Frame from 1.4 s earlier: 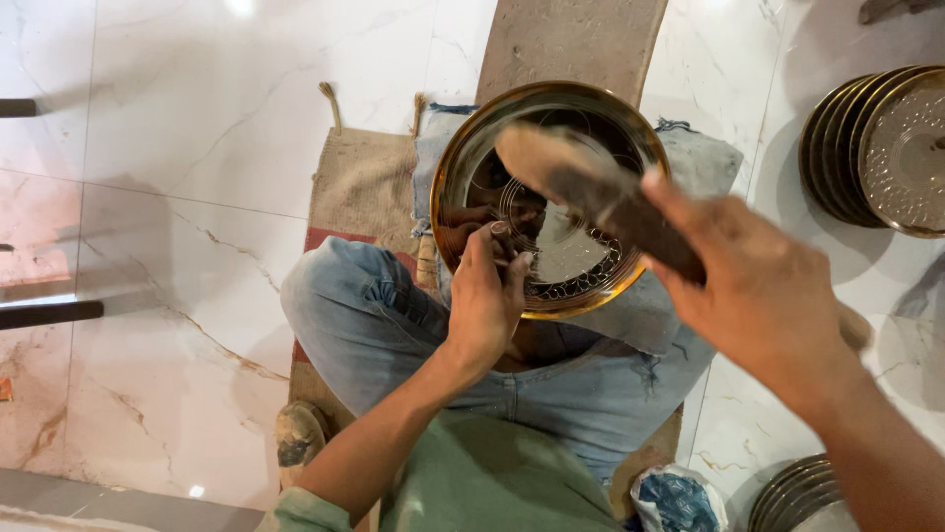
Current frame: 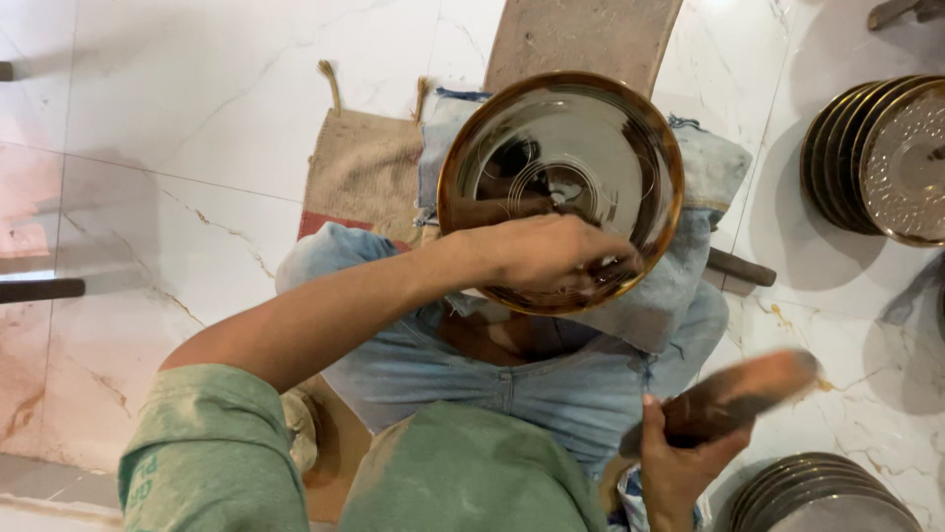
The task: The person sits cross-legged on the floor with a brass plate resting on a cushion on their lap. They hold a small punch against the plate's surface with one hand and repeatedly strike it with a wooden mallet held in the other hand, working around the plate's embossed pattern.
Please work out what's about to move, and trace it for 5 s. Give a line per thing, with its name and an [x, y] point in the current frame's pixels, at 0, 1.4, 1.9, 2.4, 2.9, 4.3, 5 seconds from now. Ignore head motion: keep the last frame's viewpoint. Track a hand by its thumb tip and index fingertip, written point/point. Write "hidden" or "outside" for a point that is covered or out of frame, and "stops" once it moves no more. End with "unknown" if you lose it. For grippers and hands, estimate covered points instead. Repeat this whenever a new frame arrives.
wooden mallet: [709, 409] [651, 162] [662, 194] [679, 295] [678, 372] [705, 391] [718, 312]
small metal punch: [602, 269] [503, 244] [527, 231] [572, 242] [429, 187] [604, 261] [586, 256]
left hand: [587, 286]/[627, 260] [524, 252]/[504, 236] [533, 251]/[529, 218] [570, 268]/[589, 237] [458, 197]/[444, 170] [583, 283]/[632, 256] [575, 280]/[607, 249]
right hand: [646, 394]/[721, 387] [656, 221]/[671, 117] [673, 228]/[645, 136] [664, 317]/[720, 255] [632, 381]/[694, 352] [656, 395]/[736, 363] [689, 338]/[741, 278]

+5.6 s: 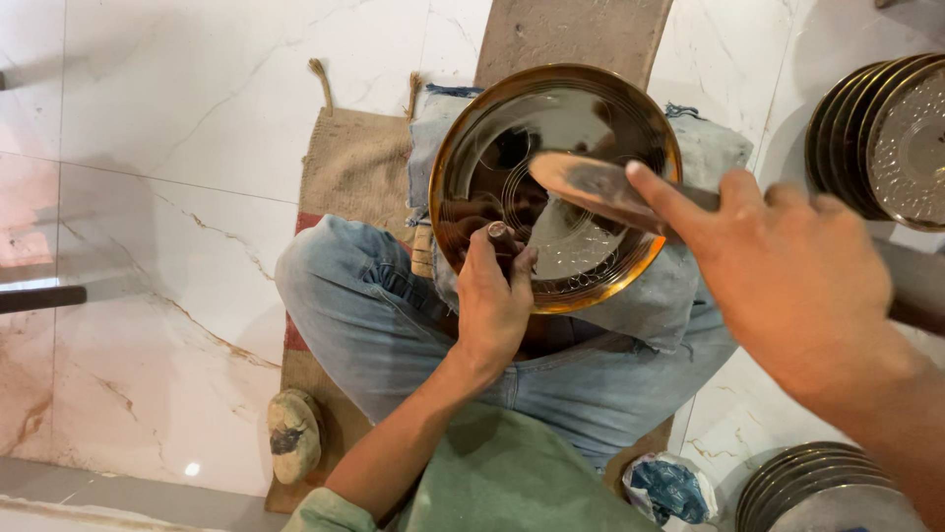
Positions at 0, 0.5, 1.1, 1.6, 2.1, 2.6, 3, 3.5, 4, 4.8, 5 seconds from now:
wooden mallet: [709, 222] [705, 228] [734, 321] [717, 364] [742, 312] [668, 228] [667, 198] [681, 227] [768, 279] [774, 371] [754, 315]
small metal punch: [503, 244] [515, 248] [589, 259] [602, 245] [601, 240] [510, 236] [498, 242] [522, 223] [586, 232] [614, 251] [610, 236]
left hand: [528, 250]/[505, 234] [535, 248]/[518, 232] [576, 278]/[602, 250] [583, 271]/[622, 234] [578, 263]/[614, 229] [531, 241]/[514, 222] [527, 241]/[504, 233] [541, 237]/[529, 216] [580, 257]/[596, 225] [587, 268]/[635, 243] [584, 258]/[627, 224]
right hand: [724, 232]/[634, 159] [693, 239]/[601, 157] [701, 338]/[755, 276] [669, 373]/[750, 345] [697, 347]/[740, 291] [749, 289]/[655, 204] [686, 231]/[619, 118] [741, 265]/[650, 185] [734, 314]/[787, 233] [692, 361]/[784, 344] [688, 349]/[752, 285]

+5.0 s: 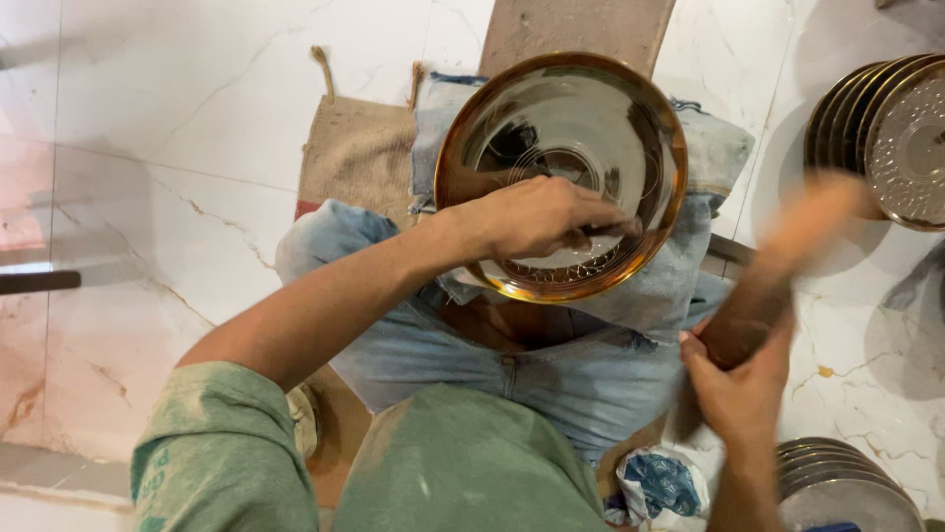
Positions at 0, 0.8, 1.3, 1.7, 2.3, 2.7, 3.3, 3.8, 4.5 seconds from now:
wooden mallet: [750, 310] [706, 261] [710, 227] [709, 196] [737, 267] [833, 193] [640, 243] [702, 251] [769, 250]
small metal punch: [610, 229] [502, 237] [509, 239] [547, 198] [541, 177] [569, 189] [442, 212] [517, 221] [556, 198]
left hand: [584, 251]/[627, 218] [528, 234]/[510, 221] [532, 226]/[512, 207] [553, 220]/[553, 194] [561, 206]/[555, 180] [568, 217]/[577, 170] [484, 199]/[462, 189] [545, 223]/[528, 210] [563, 227]/[559, 176]
right hand: [684, 344]/[749, 281] [691, 251]/[561, 191] [680, 236]/[566, 156] [741, 253]/[668, 154] [751, 313]/[733, 216] [723, 254]/[810, 160] [670, 273]/[634, 191] [646, 268]/[750, 235] [704, 279]/[839, 207]

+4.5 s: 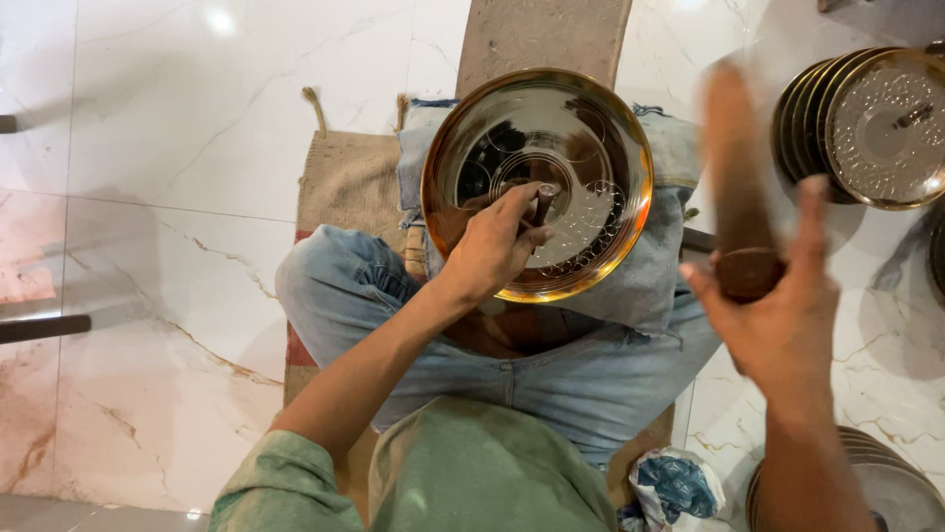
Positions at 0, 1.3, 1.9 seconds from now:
wooden mallet: [744, 236] [687, 310] [685, 366]
small metal punch: [540, 207] [580, 249] [604, 213]
left hand: [549, 234]/[541, 186] [564, 273]/[590, 238] [592, 287]/[615, 233]
right hand: [688, 271]/[802, 189] [677, 332]/[713, 260] [646, 373]/[713, 326]

